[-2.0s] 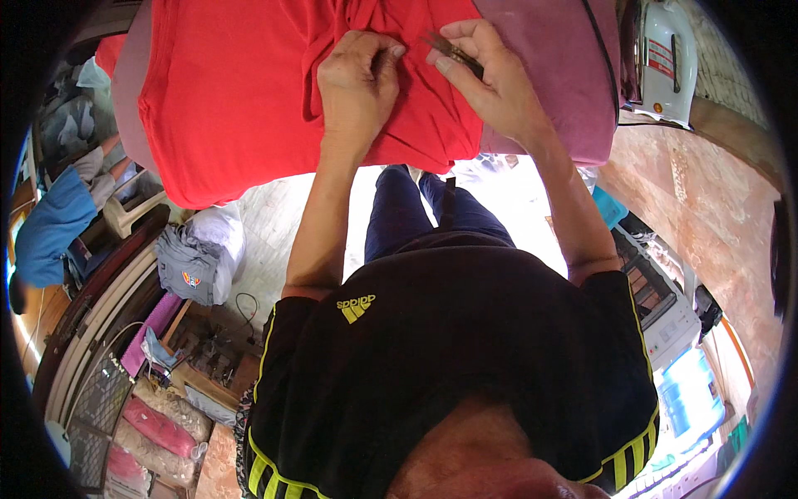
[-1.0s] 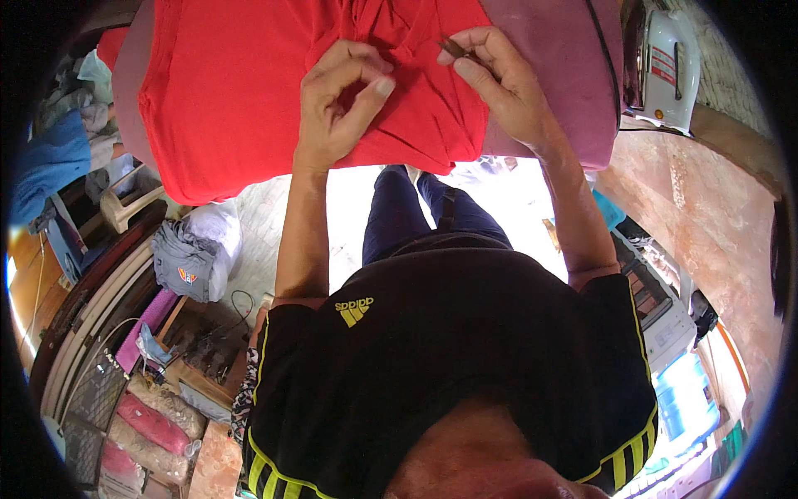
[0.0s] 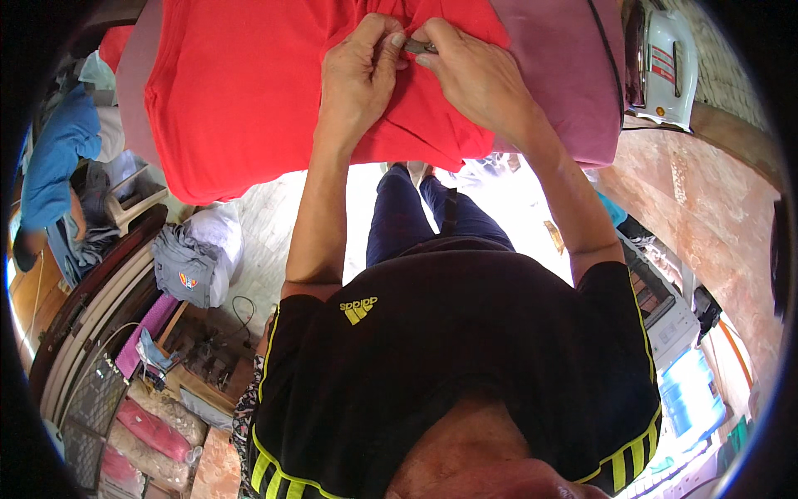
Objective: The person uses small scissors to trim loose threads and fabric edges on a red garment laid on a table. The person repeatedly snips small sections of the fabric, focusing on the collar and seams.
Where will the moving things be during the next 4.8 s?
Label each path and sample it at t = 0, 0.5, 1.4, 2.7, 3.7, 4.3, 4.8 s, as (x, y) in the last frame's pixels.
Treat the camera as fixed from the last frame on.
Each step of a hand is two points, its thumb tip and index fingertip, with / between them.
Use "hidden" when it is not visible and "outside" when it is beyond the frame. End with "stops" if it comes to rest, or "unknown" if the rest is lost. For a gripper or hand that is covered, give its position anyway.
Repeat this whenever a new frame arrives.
small metal thread scissors: (419, 47) (523, 62) (454, 40) (439, 55) (478, 14) (460, 66) (450, 57)
left hand: (401, 34)/(401, 36) (318, 223)/(316, 216) (398, 47)/(395, 40) (402, 57)/(406, 51) (425, 56)/(425, 45) (425, 47)/(429, 44) (411, 41)/(420, 41)
right hand: (418, 55)/(429, 44) (491, 68)/(488, 46) (447, 50)/(432, 28) (451, 64)/(447, 51) (449, 21)/(445, 6) (451, 78)/(459, 53) (439, 66)/(448, 46)

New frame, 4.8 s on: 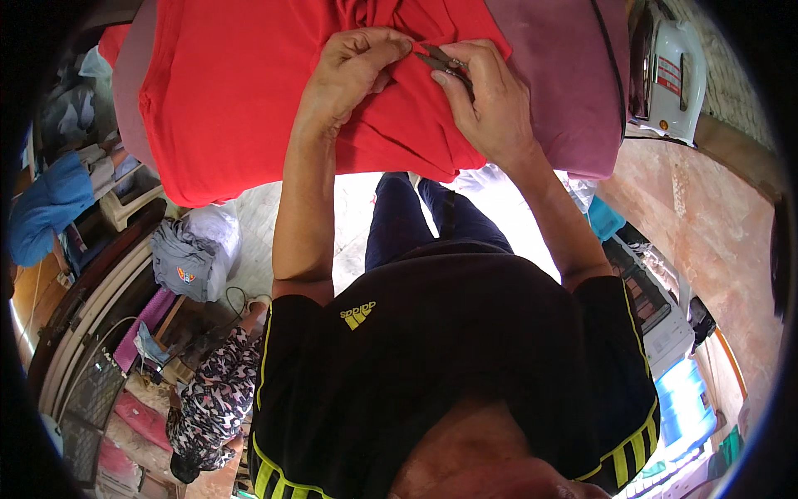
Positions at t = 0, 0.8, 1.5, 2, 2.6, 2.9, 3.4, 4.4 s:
small metal thread scissors: (445, 65) (457, 64) (456, 85) (446, 85) (435, 83) (426, 81) (456, 54) (449, 156)
red garment: (397, 90) (406, 88) (411, 91) (412, 91) (409, 98) (408, 101) (403, 93) (387, 95)
left hand: (406, 47)/(416, 46) (394, 75)/(402, 58) (401, 98)/(398, 88) (412, 91)/(395, 96) (412, 94)/(396, 98) (413, 94)/(396, 97) (402, 78)/(394, 64) (375, 83)/(375, 84)
right hand: (434, 74)/(444, 53) (464, 69)/(444, 52) (453, 87)/(440, 69) (446, 96)/(438, 74) (443, 95)/(431, 73) (436, 94)/(428, 76) (436, 64)/(429, 53) (439, 149)/(446, 138)

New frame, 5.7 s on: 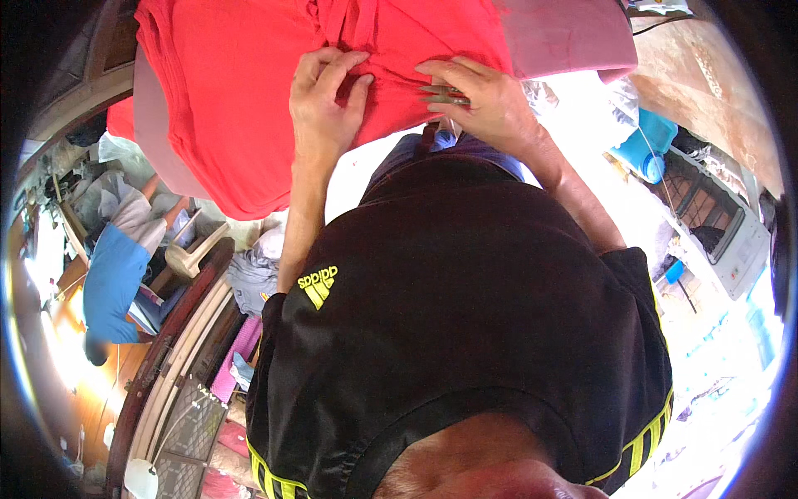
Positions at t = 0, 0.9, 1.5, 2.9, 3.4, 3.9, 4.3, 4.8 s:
small metal thread scissors: (446, 96) (464, 82) (434, 64) (371, 77) (383, 48) (420, 15) (421, 24) (409, 14)
red garment: (387, 65) (382, 92) (397, 95) (364, 101) (362, 77) (371, 57) (373, 55) (378, 62)
left hand: (366, 75)/(361, 56) (430, 172)/(423, 174) (369, 83)/(365, 88) (339, 98)/(335, 101) (383, 88)/(357, 81) (382, 82)/(363, 77) (368, 75)/(354, 67) (368, 50)/(371, 45)
right hand: (431, 105)/(417, 69) (445, 91)/(436, 63) (425, 74)/(419, 54) (383, 84)/(370, 67) (378, 60)/(342, 53) (407, 36)/(370, 18) (408, 46)/(378, 24) (400, 35)/(385, 5)

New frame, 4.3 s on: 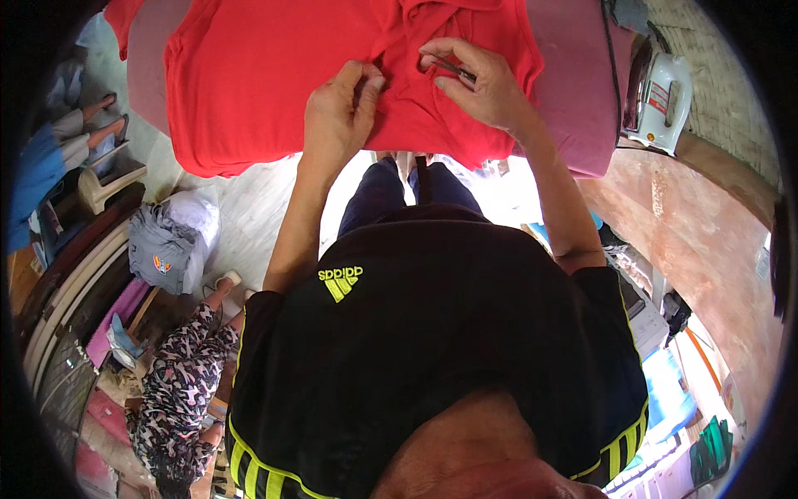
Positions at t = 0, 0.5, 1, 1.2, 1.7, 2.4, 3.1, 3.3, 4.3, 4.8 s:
small metal thread scissors: (455, 69) (454, 56) (428, 48) (435, 63) (432, 109) (437, 57) (430, 122) (432, 124) (431, 106) (424, 83)
red garment: (401, 72) (398, 79) (389, 85) (399, 87) (402, 76) (367, 68) (381, 80) (384, 83) (386, 76) (376, 71)
left hand: (388, 87)/(380, 73) (398, 65)/(401, 62) (391, 64)/(397, 61) (395, 81)/(393, 67) (391, 99)/(387, 97) (455, 128)/(454, 112) (378, 126)/(374, 115) (384, 122)/(382, 109) (400, 111)/(396, 99) (400, 104)/(395, 93)
right hand: (433, 80)/(422, 49) (436, 68)/(441, 39) (420, 61)/(422, 40) (430, 70)/(424, 53) (437, 103)/(426, 92) (415, 58)/(410, 47) (430, 117)/(412, 106) (432, 118)/(414, 108) (421, 102)/(415, 92) (422, 94)/(417, 81)

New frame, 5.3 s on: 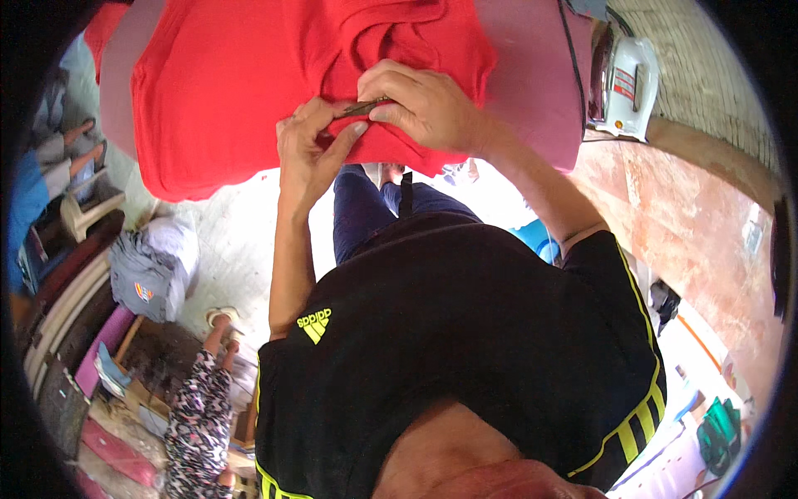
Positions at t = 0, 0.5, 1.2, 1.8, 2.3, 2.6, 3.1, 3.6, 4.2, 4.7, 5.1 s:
small metal thread scissors: (363, 107) (456, 100) (404, 21) (298, 125) (380, 121) (499, 123) (532, 114) (518, 84) (503, 26) (464, 32) (475, 30)
red garment: (362, 69) (386, 83) (345, 55) (336, 43) (335, 43) (376, 50) (375, 43) (369, 43) (366, 43) (373, 52) (367, 75)
left hand: (355, 128)/(350, 115) (369, 96)/(369, 74) (312, 25)/(305, 13) (285, 28)/(269, 7) outside outside (459, 80)/(481, 66) (458, 39)/(476, 29) (440, 41)/(448, 34) (412, 45)/(422, 36) (387, 49)/(405, 44)
right hand: (376, 114)/(370, 95) (431, 98)/(438, 69) (371, 23)/outside (307, 125)/(296, 107) (379, 121)/(378, 99) (482, 111)/(505, 92) (520, 111)/(531, 113) (502, 80)/(511, 72) (491, 20)/(484, 6) (466, 40)/(446, 22) (461, 34)/(463, 24)

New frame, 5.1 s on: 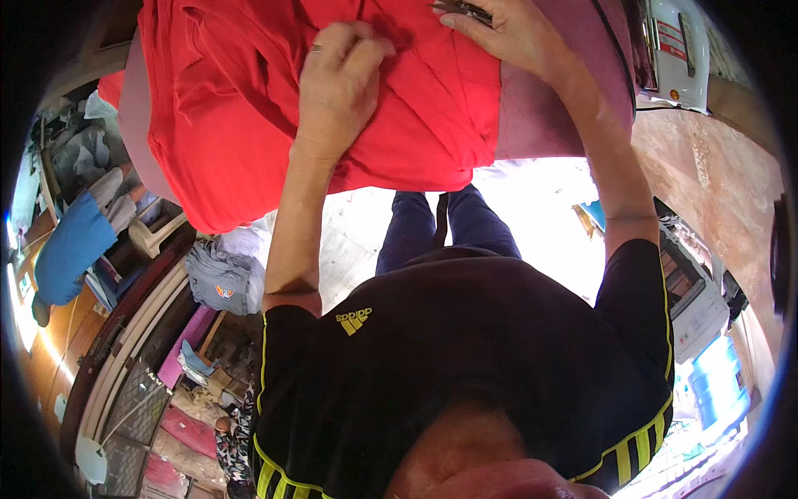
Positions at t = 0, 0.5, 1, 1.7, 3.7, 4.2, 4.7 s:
small metal thread scissors: (465, 10) (505, 63) (434, 65) (427, 60) (442, 58) (563, 57) (450, 100)
red garment: (362, 94) (363, 95) (366, 90) (373, 90) (371, 96) (360, 93) (381, 99)
left hand: (376, 58)/(390, 49) (430, 76)/(437, 53) (398, 48)/(408, 42) (399, 31)/(404, 34) (366, 35)/(370, 32) (522, 187)/(546, 175) (405, 75)/(405, 57)
right hand: (450, 18)/(447, 6) (470, 63)/(472, 35) (433, 78)/(444, 57) (429, 72)/(436, 54) (441, 65)/(437, 48) (554, 70)/(555, 42) (460, 105)/(444, 80)

